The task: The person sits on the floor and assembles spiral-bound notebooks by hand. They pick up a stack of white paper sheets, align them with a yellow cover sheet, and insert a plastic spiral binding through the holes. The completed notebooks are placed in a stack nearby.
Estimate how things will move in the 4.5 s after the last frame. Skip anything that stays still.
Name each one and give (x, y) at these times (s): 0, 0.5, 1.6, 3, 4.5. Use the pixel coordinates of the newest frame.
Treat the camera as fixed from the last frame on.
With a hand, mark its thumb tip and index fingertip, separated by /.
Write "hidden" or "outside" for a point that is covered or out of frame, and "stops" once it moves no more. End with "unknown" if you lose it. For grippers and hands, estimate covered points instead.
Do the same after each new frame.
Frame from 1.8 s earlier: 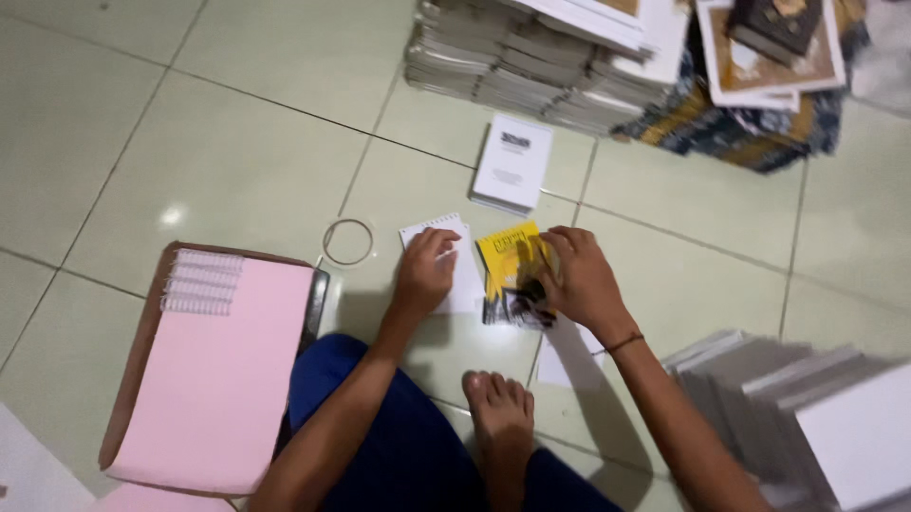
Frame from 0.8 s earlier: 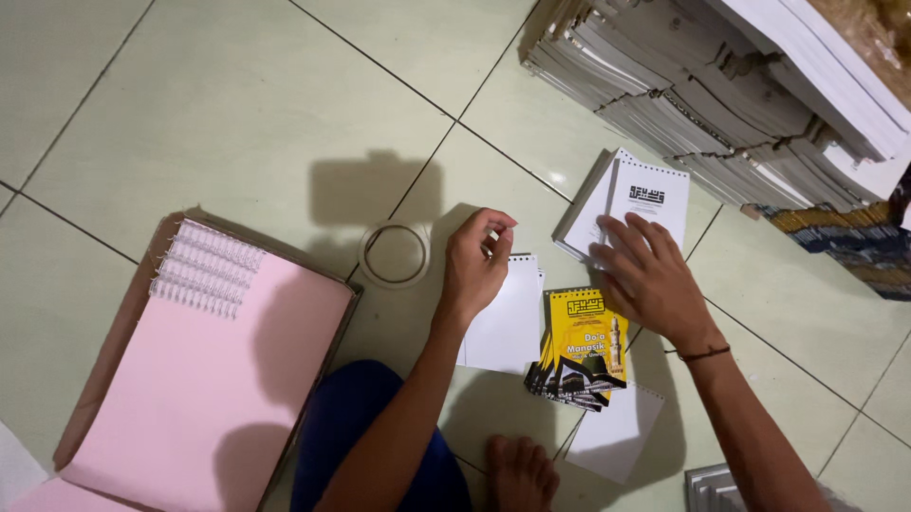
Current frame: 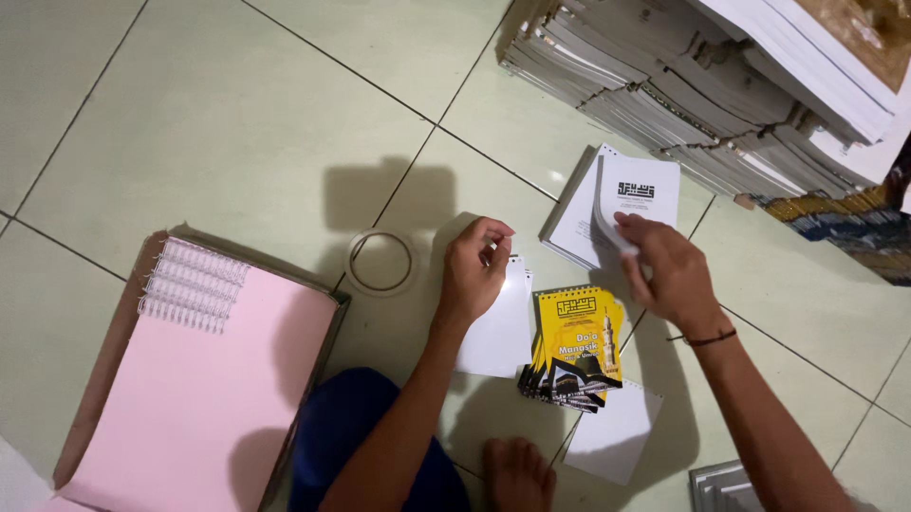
stack of white punched pages: (636, 210) (589, 274) (640, 432) (638, 413) (537, 319)
yellow printed cover sheet: (574, 337) (574, 337) (574, 337) (574, 337) (583, 360)
left hand: (503, 241)/(508, 235) (586, 267)/(563, 253) (607, 407)/(612, 389) (605, 382)/(598, 378) (534, 310)/(510, 285)
right hand: (621, 254)/(619, 236) (568, 331)/(560, 304) (608, 409)/(637, 405) (621, 394)/(642, 393) (600, 374)/(629, 373)

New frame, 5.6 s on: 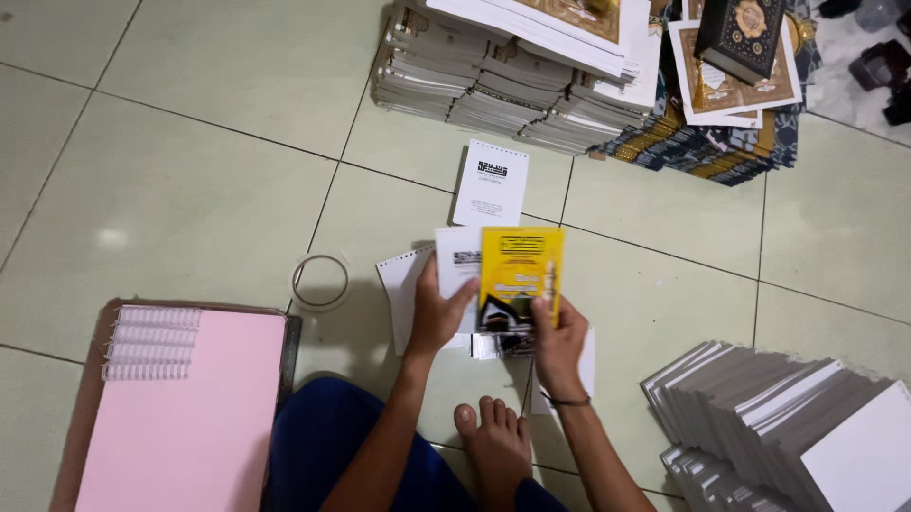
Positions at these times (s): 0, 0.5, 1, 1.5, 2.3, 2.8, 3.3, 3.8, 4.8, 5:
stack of white punched pages: (461, 270) (400, 245) (321, 242) (376, 244) (550, 319) (544, 305) (549, 321) (543, 313) outside outside
yellow printed cover sheet: (520, 279) (410, 241) (331, 234) (381, 240) (551, 303) hidden hidden hidden hidden hidden
blank white back cover sheet: (407, 299) (407, 299) (419, 306) (530, 286) (562, 336) (554, 326) hidden hidden outside outside
left hand: (486, 282)/(470, 265) (422, 252)/(389, 240) (335, 246)/(273, 246) (389, 249)/(340, 235) (542, 338)/(519, 293) (549, 334)/(535, 291) (535, 309)/(534, 314) (540, 327)/(525, 301) outside outside
right hand: (522, 290)/(525, 315) (474, 285)/(490, 280) (437, 318)/(455, 307) (549, 309)/(544, 314) (547, 339)/(561, 315) (474, 410)/(491, 404) (540, 333)/(556, 317) (474, 409)/(491, 402) (228, 467)/(183, 452) (155, 434)/(140, 404)

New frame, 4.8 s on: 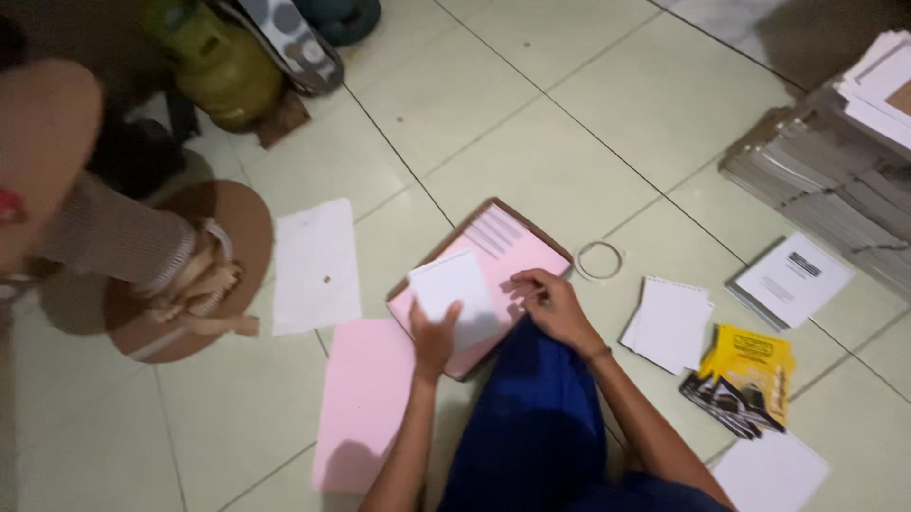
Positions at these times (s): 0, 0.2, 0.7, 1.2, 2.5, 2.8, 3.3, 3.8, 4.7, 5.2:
stack of white punched pages: (454, 299) (415, 312) (432, 325) (450, 318) (778, 298) (862, 348) (845, 375) (849, 410) (866, 416) (855, 427)
blank white back cover sheet: (454, 299) (415, 312) (432, 325) (450, 318) (777, 299) (859, 350) (844, 376) (846, 412) (864, 418) (853, 428)
white spiral binding: (484, 245) (485, 241) (479, 254) (599, 301) (829, 426) outside outside outside (907, 423) (905, 435)
left hand: (470, 293)/(426, 285) (426, 311)/(394, 297) (439, 326)/(420, 314) (465, 319)/(434, 302) (778, 305)/(770, 271) (864, 354)/(863, 315) (834, 382)/(845, 350) (838, 411)/(851, 387) (847, 421)/(854, 398) (839, 435)/(856, 388)
right hand: (525, 302)/(512, 279) (490, 268)/(492, 250) (487, 271)/(491, 256) (613, 317)/(622, 301) (849, 408)/(848, 380) outside outside outside outside outside

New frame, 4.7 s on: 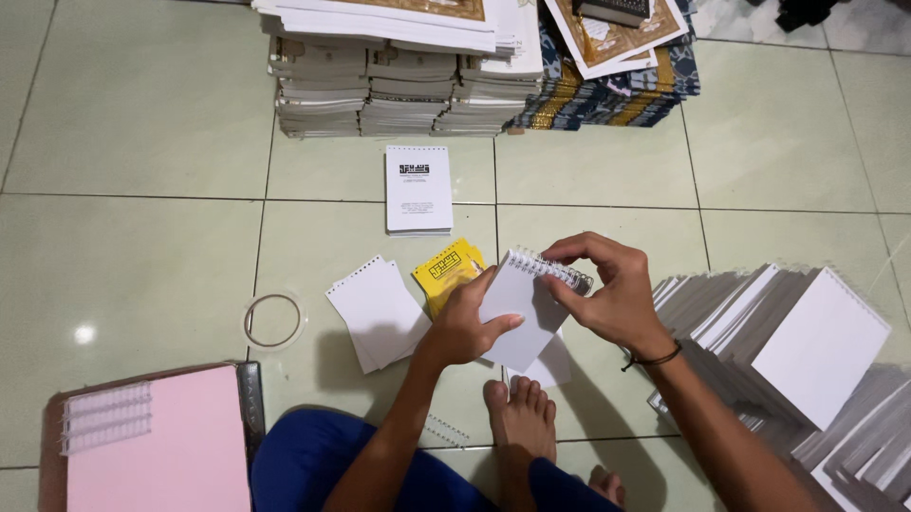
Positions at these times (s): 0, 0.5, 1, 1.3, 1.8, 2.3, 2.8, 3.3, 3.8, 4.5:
stack of white punched pages: (528, 309) (531, 315) (536, 318) (536, 319) (534, 319) (540, 324) (537, 325) (530, 322) (524, 318) (523, 311)
blank white back cover sheet: (528, 311) (531, 318) (536, 321) (536, 322) (534, 322) (540, 326) (537, 326) (530, 324) (524, 319) (523, 312)
left hand: (524, 318)/(513, 287) (531, 325)/(509, 271) (525, 334)/(509, 278) (528, 334)/(516, 279) (536, 333)/(521, 277) (531, 345)/(522, 289) (526, 341)/(515, 283) (525, 336)/(512, 279) (515, 336)/(502, 278) (510, 327)/(493, 272)
right hand: (545, 278)/(545, 256) (551, 286)/(549, 264) (539, 282)/(532, 270) (542, 282)/(534, 272) (539, 281)/(535, 269) (542, 293)/(538, 291) (556, 302)/(554, 302) (566, 307)/(566, 309) (577, 310)/(575, 310) (582, 308)/(579, 301)

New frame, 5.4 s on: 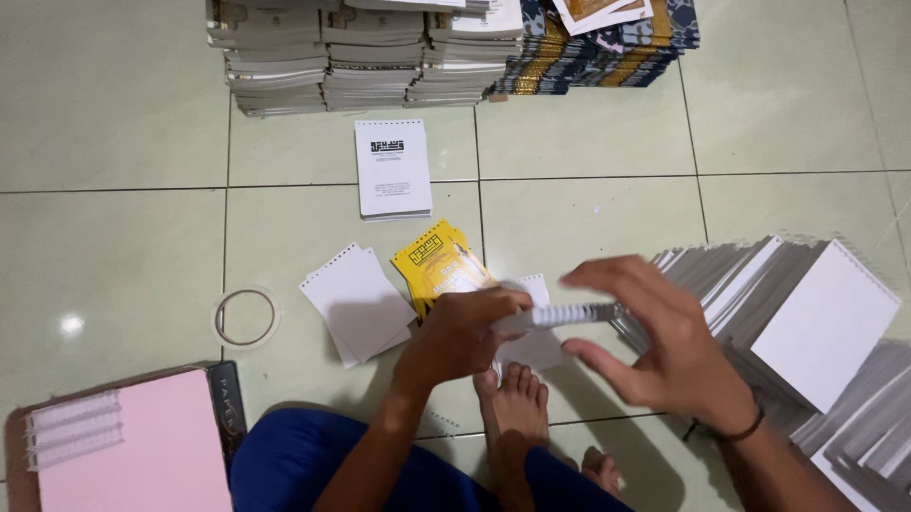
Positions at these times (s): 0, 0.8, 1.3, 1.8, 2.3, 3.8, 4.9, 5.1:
stack of white punched pages: (552, 317) (548, 351) stops
white spiral binding: (576, 313) (570, 369) (571, 395) (568, 402) (571, 401) (575, 384) (582, 378) (581, 386)
left hand: (516, 324)/(527, 313) (500, 349)/(523, 344) (509, 355)/(563, 345) (539, 358)/(573, 350) (538, 359)/(570, 347) (533, 344)/(554, 344) (463, 392)/(551, 348) (468, 394)/(553, 350)
right hand: (560, 348)/(564, 282) (547, 384)/(560, 362) (550, 404)/(557, 380) (557, 409)/(575, 404) (568, 380)/(592, 391) (606, 368)/(605, 356) (625, 358)/(630, 341) (630, 365)/(631, 346)

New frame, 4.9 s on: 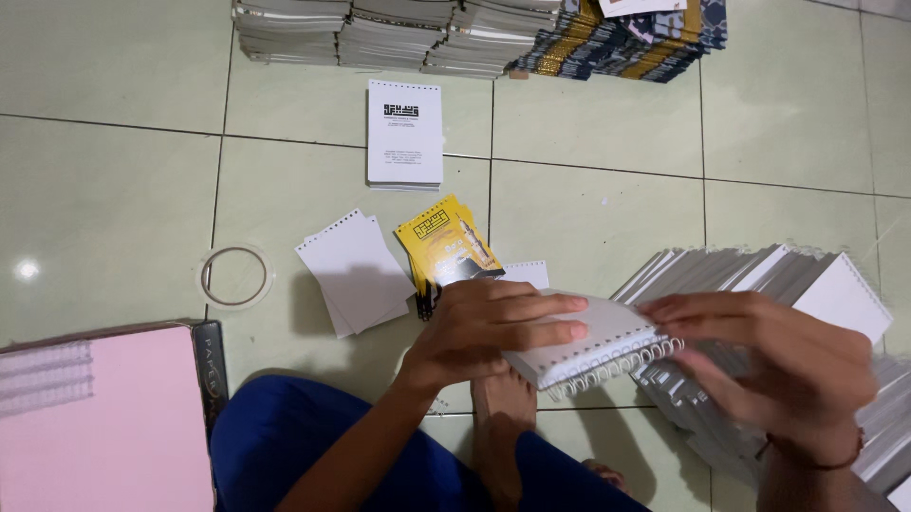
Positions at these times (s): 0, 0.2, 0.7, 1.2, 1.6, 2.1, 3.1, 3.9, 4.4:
stack of white punched pages: (581, 343) (584, 343) (587, 348) (582, 345) (581, 342) (563, 356) (567, 307) (548, 350) (544, 332)
blank white back cover sheet: hidden hidden hidden hidden hidden hidden (556, 323) (547, 354) (544, 334)
white spiral binding: (616, 367) (615, 375) (614, 384) (617, 386) (618, 378) (608, 376) (586, 304) (570, 306) (572, 297)
left hand: (496, 371)/(581, 334) (501, 374)/(583, 336) (541, 357)/(580, 340) (549, 338)/(586, 338) (507, 372)/(582, 336) (528, 343)/(580, 330) (533, 317)/(537, 285) (547, 305)/(553, 298) (559, 321)/(541, 294)
right hand: (661, 349)/(667, 333) (666, 358)/(668, 338) (666, 354)/(680, 348) (653, 359)/(668, 359) (634, 387)/(651, 344) (598, 391)/(597, 358) (613, 319)/(600, 289) (574, 335)/(584, 316) (579, 327)/(589, 308)

